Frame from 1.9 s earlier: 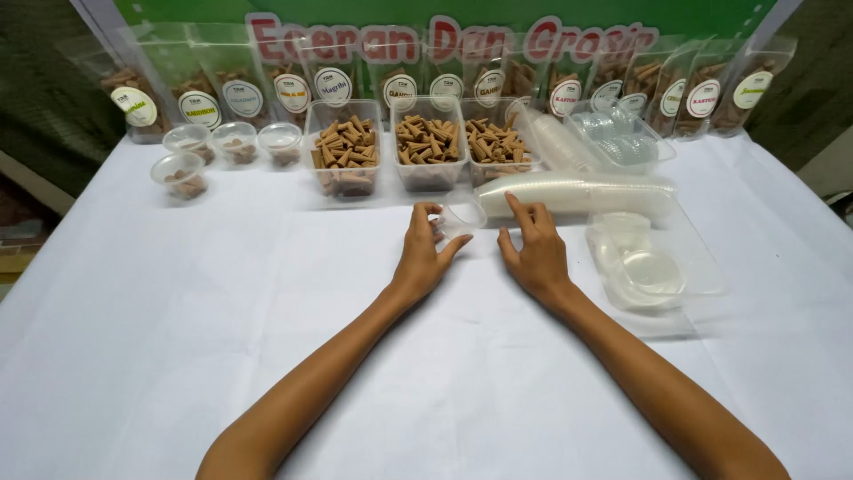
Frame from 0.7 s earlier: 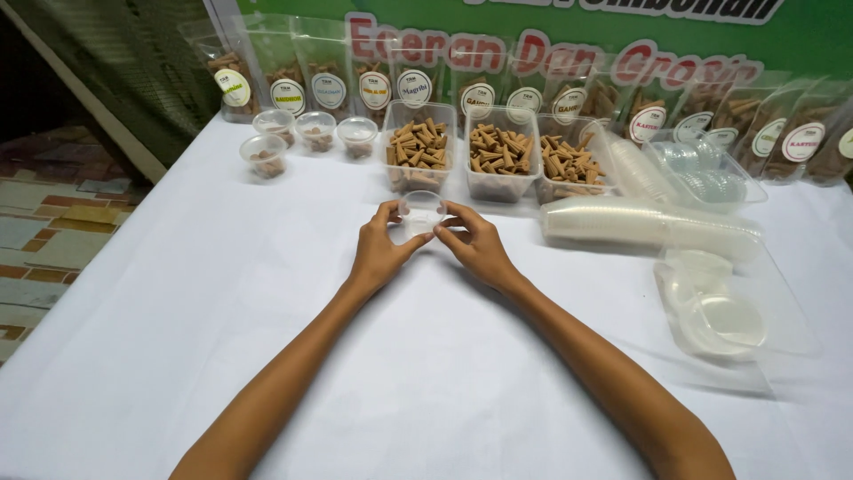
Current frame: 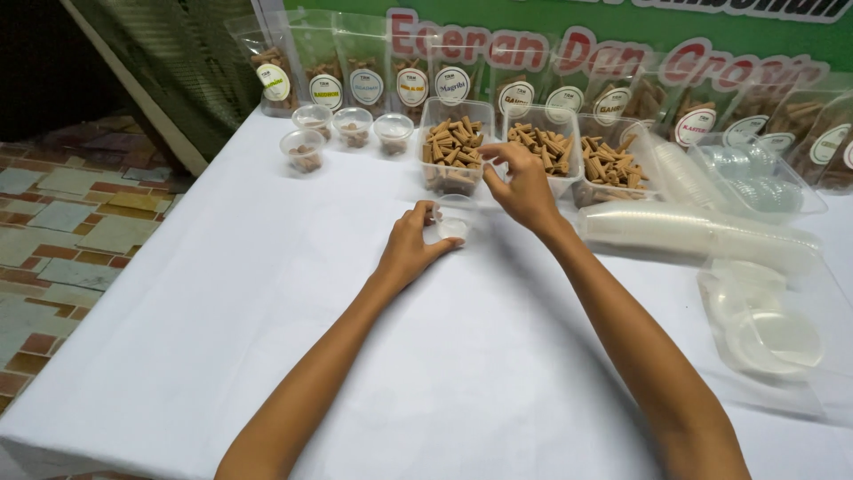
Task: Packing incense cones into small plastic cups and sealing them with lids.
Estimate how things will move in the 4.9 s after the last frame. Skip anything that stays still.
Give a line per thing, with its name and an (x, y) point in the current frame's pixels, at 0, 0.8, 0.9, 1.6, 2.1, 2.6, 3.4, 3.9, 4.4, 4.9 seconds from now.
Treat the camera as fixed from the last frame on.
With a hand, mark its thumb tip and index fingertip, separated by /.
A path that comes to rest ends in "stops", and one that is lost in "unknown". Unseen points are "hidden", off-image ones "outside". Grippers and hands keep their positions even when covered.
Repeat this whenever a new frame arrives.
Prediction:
brown incense cone: hidden hidden hidden (449, 181) (448, 217) (453, 223) stops
right hand: (487, 167)/(476, 151) (485, 179)/(481, 157) (485, 179)/(478, 161) (452, 173)/(456, 174) (459, 223)/(464, 215) (459, 226)/(457, 219) (453, 226)/(454, 218) (468, 165)/(462, 158) (470, 168)/(465, 163) (463, 151)/(468, 148)

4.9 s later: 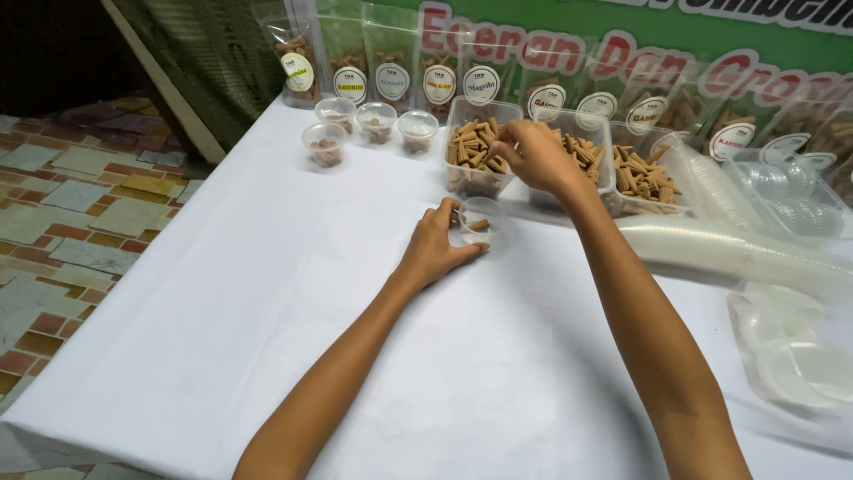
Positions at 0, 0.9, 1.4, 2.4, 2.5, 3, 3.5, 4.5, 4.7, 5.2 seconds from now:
brown incense cone: (488, 159) (473, 224) (475, 224) hidden hidden hidden hidden hidden hidden hidden
brown incense cone: hidden hidden hidden hidden hidden (476, 164) (478, 228) (472, 228) (473, 227) hidden
right hand: (492, 150)/(496, 146) (484, 229)/(478, 223) (480, 229)/(477, 223) (456, 160)/(459, 148) (458, 159)/(461, 146) (484, 173)/(477, 159) (486, 227)/(475, 222) (484, 234)/(478, 227) (484, 232)/(479, 224) (483, 231)/(470, 218)

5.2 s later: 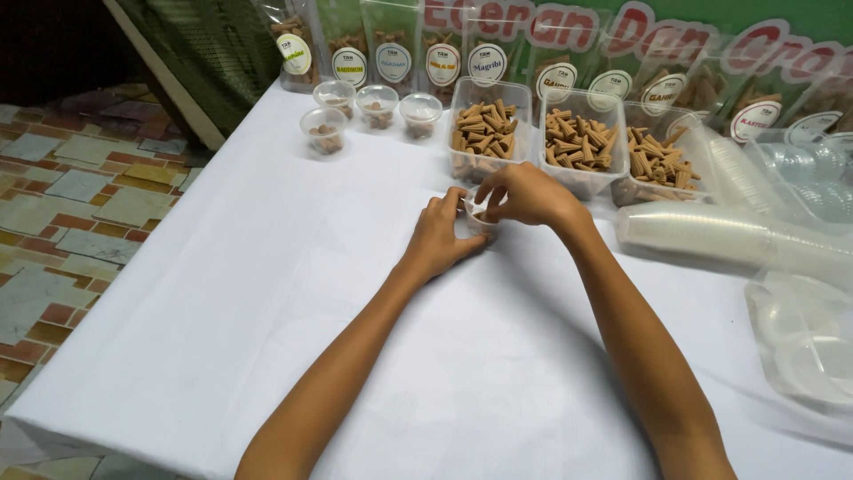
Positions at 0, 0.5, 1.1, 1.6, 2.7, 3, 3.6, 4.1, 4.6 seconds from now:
brown incense cone: hidden hidden (471, 115) (486, 189) (483, 209) stops
right hand: (490, 220)/(476, 206) (470, 137)/(465, 123) (470, 115)/(470, 102) (496, 193)/(497, 182) (495, 211)/(498, 203) (494, 196)/(498, 187) (496, 148)/(481, 139) (499, 152)/(485, 138) (483, 175)/(490, 160)

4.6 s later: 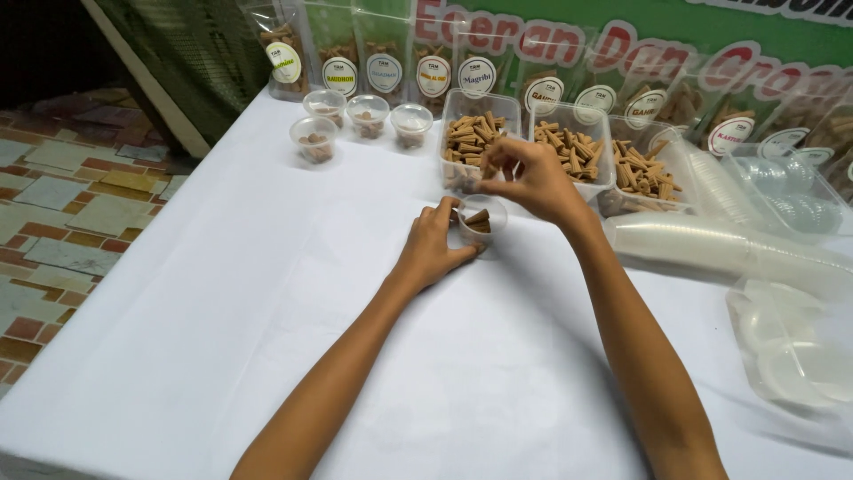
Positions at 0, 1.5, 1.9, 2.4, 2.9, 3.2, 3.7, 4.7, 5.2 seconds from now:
small clear plastic cup: (481, 221) (479, 222) (481, 220) (482, 220) (482, 222) (481, 220) (481, 220) (484, 221) (601, 280)
brown incense cone: (475, 185) (478, 218) hidden hidden hidden hidden hidden hidden hidden
brown incense cone: hidden hidden hidden hidden (486, 198) (483, 218) (478, 221) (481, 222) hidden
left hand: (477, 251)/(461, 211) (477, 251)/(463, 210) (482, 248)/(463, 212) (484, 248)/(466, 213) (482, 252)/(465, 210) (482, 252)/(465, 211) (481, 252)/(465, 209) (484, 252)/(468, 211) (588, 311)/(582, 260)
right hand: (475, 183)/(481, 169) (486, 202)/(487, 196) (494, 135)/(494, 124) (490, 132)/(493, 130) (496, 208)/(498, 198) (494, 227)/(488, 219) (488, 228)/(481, 221) (493, 224)/(492, 221) (625, 297)/(618, 281)

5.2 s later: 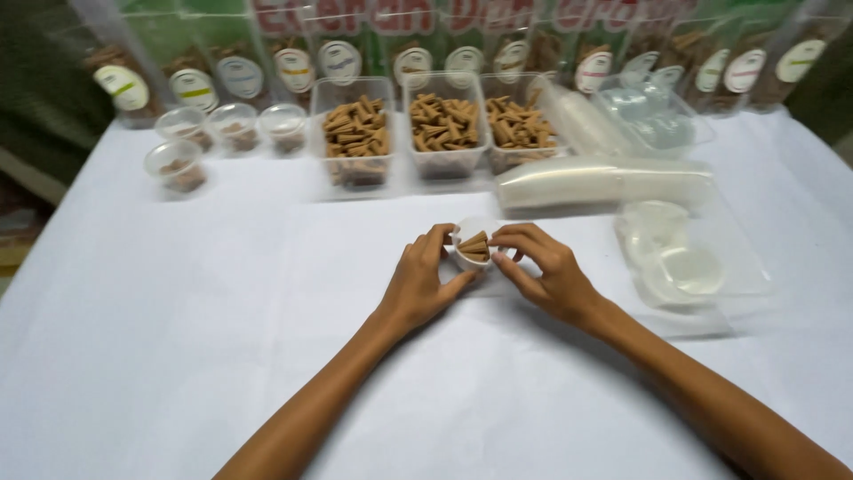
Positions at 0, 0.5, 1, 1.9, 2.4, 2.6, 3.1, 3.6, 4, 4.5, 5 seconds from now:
small clear plastic cup: (475, 245) (582, 267) (593, 268) (581, 271) (470, 262) (463, 261) stops
round clear plastic lid: hidden hidden hidden (688, 217) (500, 223) (468, 216) (469, 206) (452, 212) (452, 216) (458, 222) (475, 243)
left hand: (475, 276)/(458, 230) (554, 299)/(544, 255) (573, 298)/(562, 252) (564, 301)/(553, 255) (468, 290)/(445, 246) (468, 288)/(439, 245) (464, 249)/(435, 213) (443, 217)/(444, 222) (444, 218)/(443, 226) (448, 221)/(449, 227) (467, 242)/(468, 250)
right hand: (496, 256)/(488, 242) (571, 289)/(571, 280) (693, 277)/(699, 250) (696, 225)/(703, 220) (519, 201)/(505, 204) (487, 191)/(472, 195) (491, 210)/(492, 207) (462, 240)/(461, 245) (452, 248)/(447, 264) (491, 214)/(477, 243) (488, 215)/(488, 260)

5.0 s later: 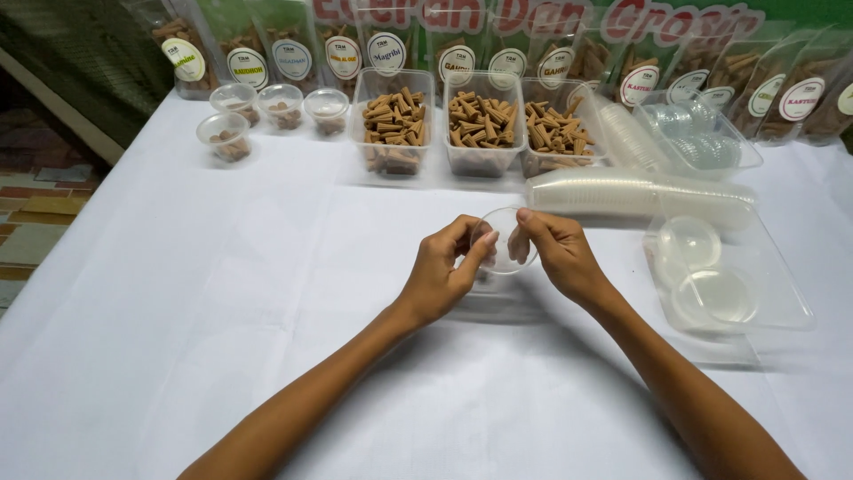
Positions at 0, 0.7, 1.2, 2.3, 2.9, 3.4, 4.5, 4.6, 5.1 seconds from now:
round clear plastic lid: (504, 240) (505, 255) (491, 216) (504, 249) (512, 241) (490, 233) (492, 251) stops
left hand: (495, 237)/(496, 245) (499, 245)/(499, 251) (493, 227)/(490, 227) (498, 256)/(494, 257) (520, 262)/(512, 245) (494, 231)/(491, 228) (505, 249)/(507, 249) (499, 248)/(502, 248) (496, 247)/(499, 230)
right hand: (520, 212)/(515, 259) (524, 211)/(518, 236) (518, 212)/(513, 219) (528, 210)/(519, 247) (539, 204)/(522, 237) (522, 215)/(509, 234) (517, 219)/(508, 261) (514, 221)/(510, 265) (497, 235)/(501, 244)

